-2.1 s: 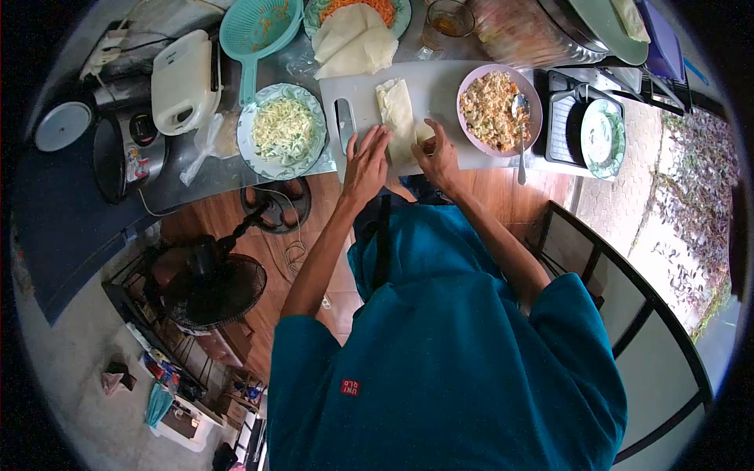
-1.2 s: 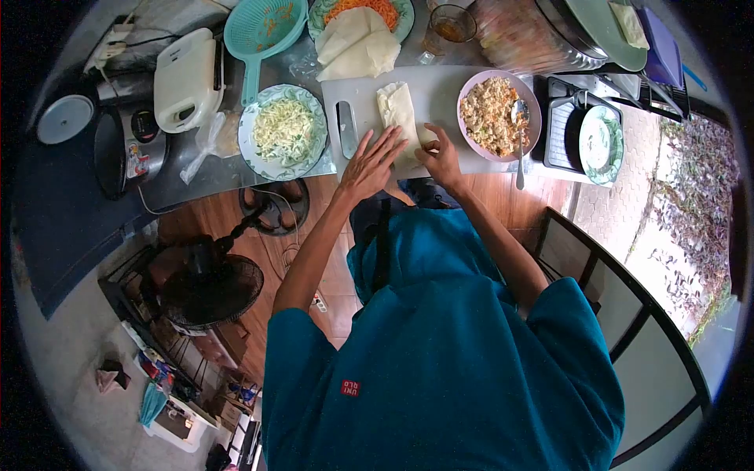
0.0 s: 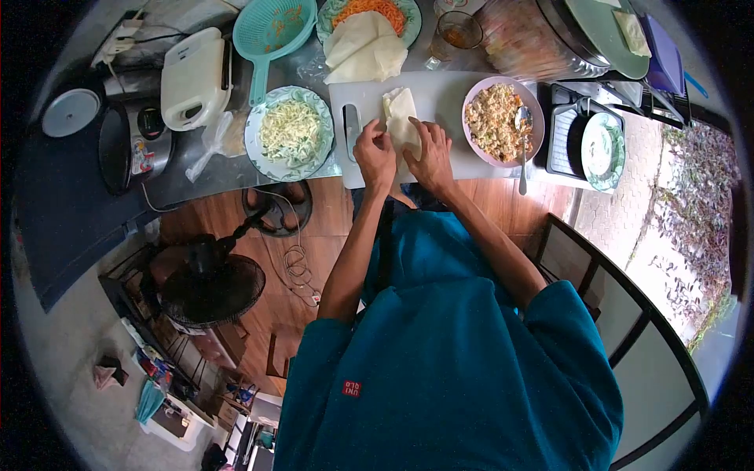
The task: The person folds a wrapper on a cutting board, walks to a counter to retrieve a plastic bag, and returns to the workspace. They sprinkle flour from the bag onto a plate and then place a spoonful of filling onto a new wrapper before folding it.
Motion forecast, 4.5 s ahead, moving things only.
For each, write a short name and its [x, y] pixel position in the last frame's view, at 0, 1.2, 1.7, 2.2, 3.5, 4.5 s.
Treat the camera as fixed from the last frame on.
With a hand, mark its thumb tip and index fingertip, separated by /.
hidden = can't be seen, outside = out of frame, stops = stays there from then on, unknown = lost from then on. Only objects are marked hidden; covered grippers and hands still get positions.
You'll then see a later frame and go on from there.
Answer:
folded filled pastry wrapper: [402, 124] [404, 124] [403, 124] [401, 123] [410, 131] [434, 315]
left hand: [390, 135]/[380, 121] [398, 163]/[393, 131] [394, 136]/[373, 116] [389, 138]/[383, 129] [392, 154]/[377, 134] [447, 355]/[457, 353]
right hand: [407, 151]/[413, 119] [417, 154]/[420, 125] [415, 153]/[420, 124] [413, 153]/[415, 125] [423, 157]/[429, 130] [442, 388]/[447, 385]

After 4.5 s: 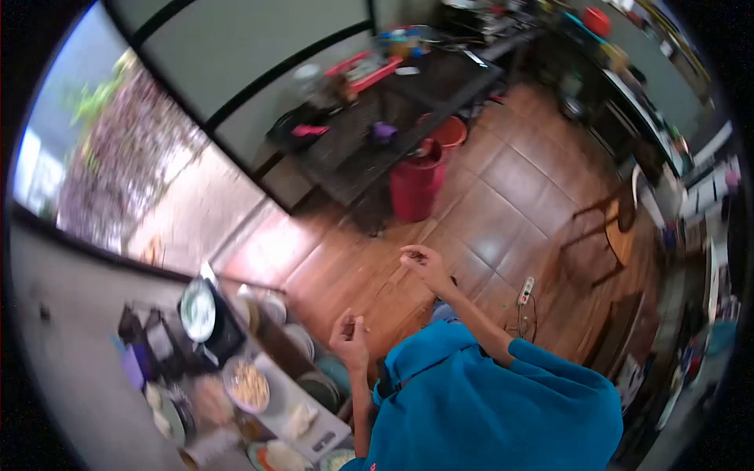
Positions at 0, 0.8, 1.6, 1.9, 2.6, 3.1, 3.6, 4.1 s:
white plastic bag of flour: hidden hidden hidden [658, 115] [658, 115] [657, 114] [667, 95] [654, 102]
left hand: [359, 318]/[351, 310] [546, 141]/[546, 143] [608, 96]/[607, 99] [614, 87]/[613, 88] [646, 94]/[646, 94] [642, 95]/[641, 95] [648, 94]/[649, 92] [646, 100]/[656, 110]
right hand: [404, 260]/[402, 250] [597, 187]/[594, 188] [639, 171]/[634, 175] [641, 109]/[640, 112] [654, 111]/[656, 113] [659, 115]/[658, 116] [670, 98]/[670, 99] [655, 94]/[657, 96]

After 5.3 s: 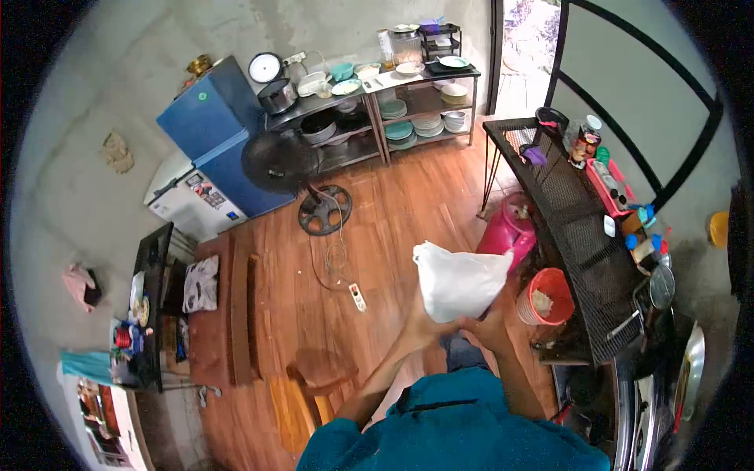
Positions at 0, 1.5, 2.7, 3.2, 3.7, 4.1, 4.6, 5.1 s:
white plastic bag of flour: [461, 280] [459, 59] [457, 59] [460, 61] [459, 54] [457, 48] [454, 45] [453, 38]
left hand: [466, 319]/[445, 276] [452, 53]/[452, 58] [453, 52]/[453, 58] [450, 55]/[452, 59] [451, 49]/[452, 50] [454, 45]/[454, 45] [451, 43]/[451, 43] [440, 54]/[434, 49]
right hand: [454, 321]/[476, 274] [456, 58]/[461, 59] [455, 56]/[459, 60] [456, 60]/[460, 63] [457, 52]/[463, 54] [457, 45]/[459, 44] [456, 39]/[456, 38] [456, 32]/[458, 33]

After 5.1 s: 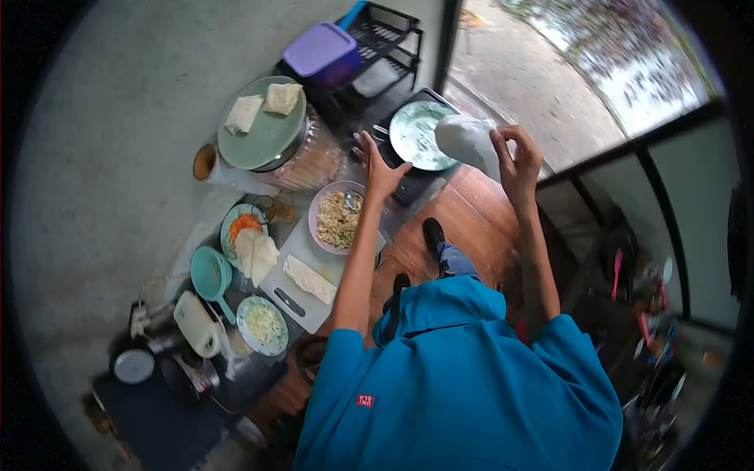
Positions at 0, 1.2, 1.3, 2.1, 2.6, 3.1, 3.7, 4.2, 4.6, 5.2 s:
white plastic bag of flour: [469, 142] outside outside outside outside outside outside hidden hidden hidden
left hand: [409, 162]/[377, 136] outside outside outside outside outside outside outside outside outside
right hand: [493, 133]/[498, 135] outside outside outside outside outside outside outside outside outside

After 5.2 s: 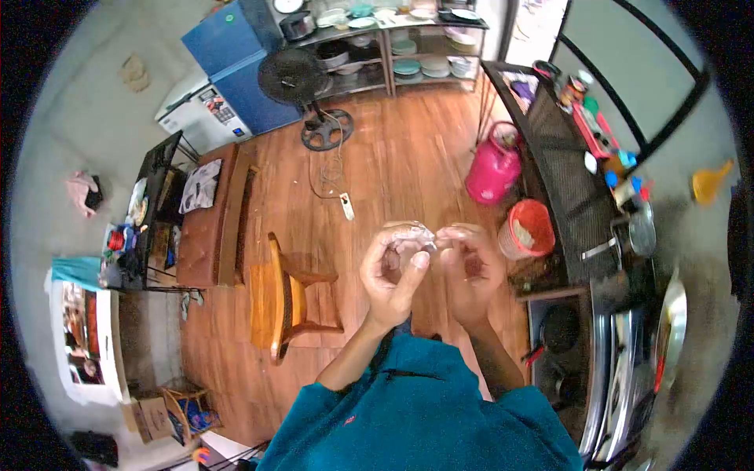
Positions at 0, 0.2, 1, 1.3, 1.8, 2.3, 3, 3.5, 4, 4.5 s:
left hand: [423, 254]/[417, 234] [401, 136]/[394, 126] [420, 18]/[419, 14] [399, 3]/[397, 1] outside outside outside outside stops
right hand: [443, 252]/[447, 235] [416, 128]/[416, 118] [439, 31]/[441, 30] outside [451, 9]/[452, 7] [464, 23]/[461, 19] [461, 18]/[461, 17] [465, 18]/[462, 16] [464, 12]/[463, 10] [459, 18]/[460, 17]

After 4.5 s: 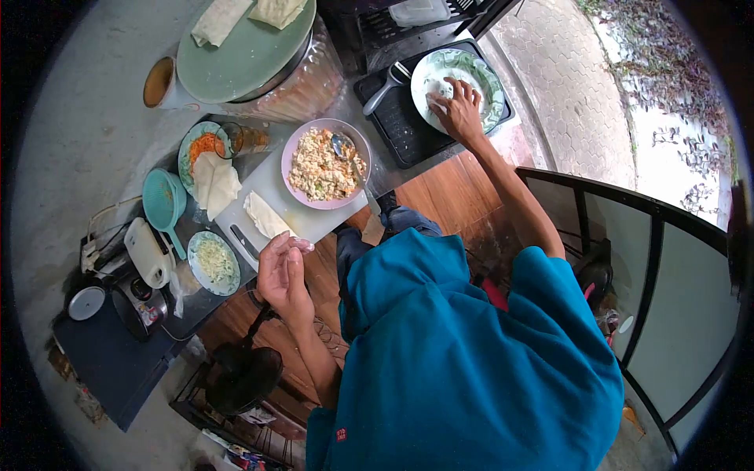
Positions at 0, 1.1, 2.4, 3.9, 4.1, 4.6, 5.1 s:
left hand: [292, 250]/[285, 232] [282, 251]/[276, 233] [276, 266]/[268, 254] [268, 240]/[267, 238] [270, 240]/[271, 240] [265, 242]/[266, 242] [267, 238]/[263, 240]
right hand: [432, 107]/[431, 95] [452, 110]/[437, 96] [295, 250]/[277, 236] [270, 234]/[257, 232] [273, 233]/[262, 232] [265, 225]/[246, 220] [283, 239]/[259, 225]

